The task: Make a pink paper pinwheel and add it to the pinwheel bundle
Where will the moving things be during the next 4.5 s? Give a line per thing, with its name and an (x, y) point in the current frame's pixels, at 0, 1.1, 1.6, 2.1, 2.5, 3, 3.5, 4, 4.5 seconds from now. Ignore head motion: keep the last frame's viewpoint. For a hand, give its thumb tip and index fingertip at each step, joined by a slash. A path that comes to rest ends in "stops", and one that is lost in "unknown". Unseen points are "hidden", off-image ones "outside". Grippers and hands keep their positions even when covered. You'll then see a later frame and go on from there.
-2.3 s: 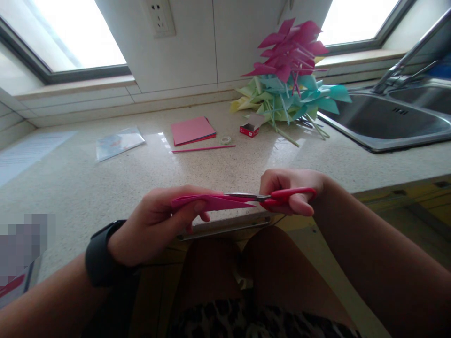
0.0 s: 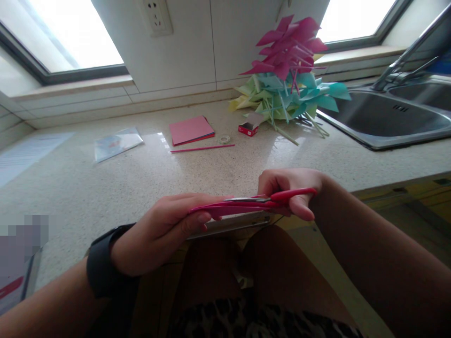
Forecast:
folded pink paper: (224, 209) (226, 210) (227, 210) (228, 211) (227, 211) (226, 212) (222, 208) (198, 188) (190, 184)
red-handled scissors: (271, 199) (270, 201) (269, 200) (267, 200) (267, 201) (266, 200) (270, 198) (281, 187) (275, 184)
left hand: (210, 218)/(233, 212) (211, 220)/(236, 203) (212, 217)/(236, 202) (216, 218)/(238, 206) (215, 221)/(237, 198) (214, 218)/(237, 203) (207, 218)/(229, 199) (183, 183)/(204, 178) (177, 174)/(196, 180)
right hand: (317, 218)/(290, 211) (315, 219)/(292, 209) (302, 223)/(289, 207) (314, 217)/(289, 209) (303, 222)/(288, 208) (304, 218)/(288, 207) (310, 218)/(288, 207) (335, 186)/(290, 206) (320, 182)/(286, 205)

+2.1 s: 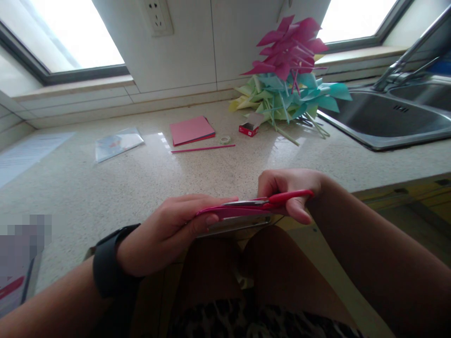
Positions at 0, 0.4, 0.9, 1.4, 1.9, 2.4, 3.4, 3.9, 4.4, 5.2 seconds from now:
folded pink paper: (229, 211) (228, 212) (227, 213) (223, 208) (199, 188) (191, 184) (193, 186) (190, 182) (191, 184) (193, 187)
red-handled scissors: (268, 201) (268, 201) (267, 200) (271, 198) (282, 187) (276, 185) (273, 184) (272, 185) stops
left hand: (217, 218)/(239, 207) (217, 221)/(238, 199) (215, 218)/(238, 203) (209, 218)/(231, 199) (184, 183)/(205, 178) (178, 174)/(197, 180) (182, 176)/(198, 179) (179, 176)/(194, 170) (177, 181)/(194, 172) (180, 183)/(197, 175)
right hand: (316, 218)/(290, 210) (304, 223)/(289, 209) (305, 219)/(289, 208) (312, 219)/(289, 208) (336, 187)/(291, 206) (322, 183)/(287, 206) (305, 186)/(284, 206) (307, 187)/(287, 205) (304, 194)/(288, 205) (305, 199)/(291, 205)

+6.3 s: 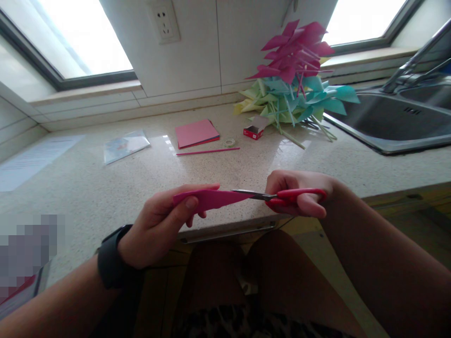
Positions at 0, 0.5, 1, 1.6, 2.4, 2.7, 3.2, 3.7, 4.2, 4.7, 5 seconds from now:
folded pink paper: (207, 200) (211, 202) (215, 204) (219, 204) (223, 207) (228, 210) (231, 212) (236, 214) (237, 214) (238, 216) (236, 208)
red-handled scissors: (278, 197) (278, 199) (276, 199) (275, 199) (273, 200) (274, 203) (275, 204) (275, 206) stops
left hand: (195, 200)/(216, 187) (195, 202)/(216, 192) (203, 207)/(223, 192) (207, 206)/(226, 192) (211, 209)/(229, 194) (216, 213)/(237, 198) (219, 218)/(242, 202) (223, 221)/(248, 207) (224, 222)/(248, 206) (226, 222)/(249, 205) (223, 217)/(245, 198)
right hand: (325, 214)/(299, 211) (329, 216)/(299, 209) (321, 220)/(296, 210) (325, 219)/(295, 211) (313, 221)/(293, 210) (329, 224)/(296, 213) (316, 226)/(296, 212) (321, 232)/(295, 216) (325, 236)/(295, 218) (313, 238)/(293, 214) (317, 242)/(294, 217)

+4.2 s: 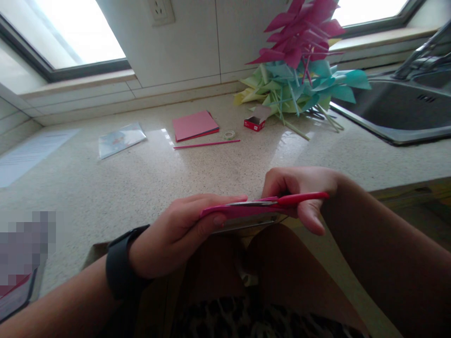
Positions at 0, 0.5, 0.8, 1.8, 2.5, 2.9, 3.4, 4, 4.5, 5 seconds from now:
folded pink paper: (236, 210) (237, 212) (236, 203) (217, 198) (204, 193) (216, 204) (226, 206) (221, 208) (222, 215) (224, 222)
red-handled scissors: (278, 202) (276, 201) (277, 204) (268, 171) stops
left hand: (222, 218)/(248, 201) (225, 219)/(249, 200) (221, 214)/(245, 192) (201, 215)/(224, 196) (201, 214)/(220, 184) (184, 235)/(228, 198) (213, 211)/(201, 198) (206, 200)/(205, 194) (222, 237)/(219, 230) (219, 234)/(219, 232)
right hand: (336, 235)/(299, 213) (321, 236)/(296, 209) (325, 241)/(298, 213) (274, 168)/(283, 178) (228, 220)/(225, 199) (217, 205)/(224, 197) (228, 204)/(233, 188) (232, 209)/(241, 214) (233, 222)/(238, 214) (232, 229)/(240, 227)

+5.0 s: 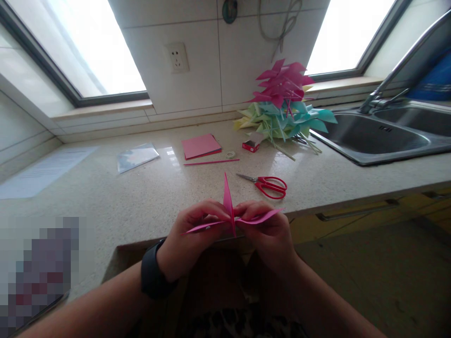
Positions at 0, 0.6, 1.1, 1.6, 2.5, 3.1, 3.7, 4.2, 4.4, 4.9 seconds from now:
folded pink paper: (232, 219) (231, 218) (233, 221) (233, 217) (234, 219) (231, 215) (233, 222) (237, 227) stops
red-handled scissors: (264, 184) (264, 184) (264, 184) (264, 184) (264, 184) (261, 184) (303, 212) (295, 229) (293, 230) (290, 229)
left hand: (228, 227)/(230, 224) (227, 225)/(227, 221) (226, 219)/(214, 198) (231, 228)/(226, 225) (227, 234)/(229, 228) (226, 231)/(229, 222) (231, 241)/(233, 232) (232, 247)/(235, 237) (234, 247)/(236, 238) (233, 244)/(235, 237)
right hand: (238, 225)/(243, 221) (237, 226)/(243, 223) (236, 234)/(240, 232) (240, 236)/(242, 230) (272, 180)/(269, 176) (263, 189)/(273, 189) (324, 232)/(314, 218) (324, 259)/(309, 235) (322, 260)/(309, 237) (320, 251)/(309, 239)

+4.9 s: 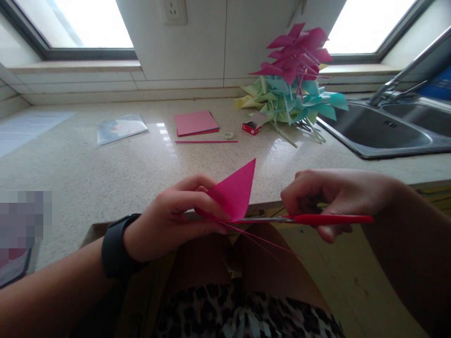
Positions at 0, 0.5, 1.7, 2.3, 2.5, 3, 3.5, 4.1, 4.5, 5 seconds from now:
folded pink paper: (232, 210) (230, 210) (225, 203) (215, 193) (214, 190) (218, 193) (219, 196) (228, 201) (223, 199) (220, 199)
red-handled scissors: (297, 220) (296, 219) (290, 176) (278, 166) (279, 166) (283, 164) stops
left hand: (224, 230)/(229, 224) (223, 229)/(228, 222) (222, 223)/(225, 212) (220, 205)/(193, 147) (217, 203)/(206, 161) (215, 199)/(206, 177) (215, 199)/(207, 178) (214, 194)/(215, 188) (208, 192)/(212, 187) (209, 189)/(207, 190)
right hand: (329, 246)/(310, 230) (326, 241)/(314, 227) (284, 192)/(298, 190) (278, 166)/(287, 172) (279, 165)/(281, 168) (245, 206)/(245, 198) (234, 207)/(241, 205) (257, 200)/(264, 196) (267, 203)/(271, 199) (246, 212)/(248, 217)

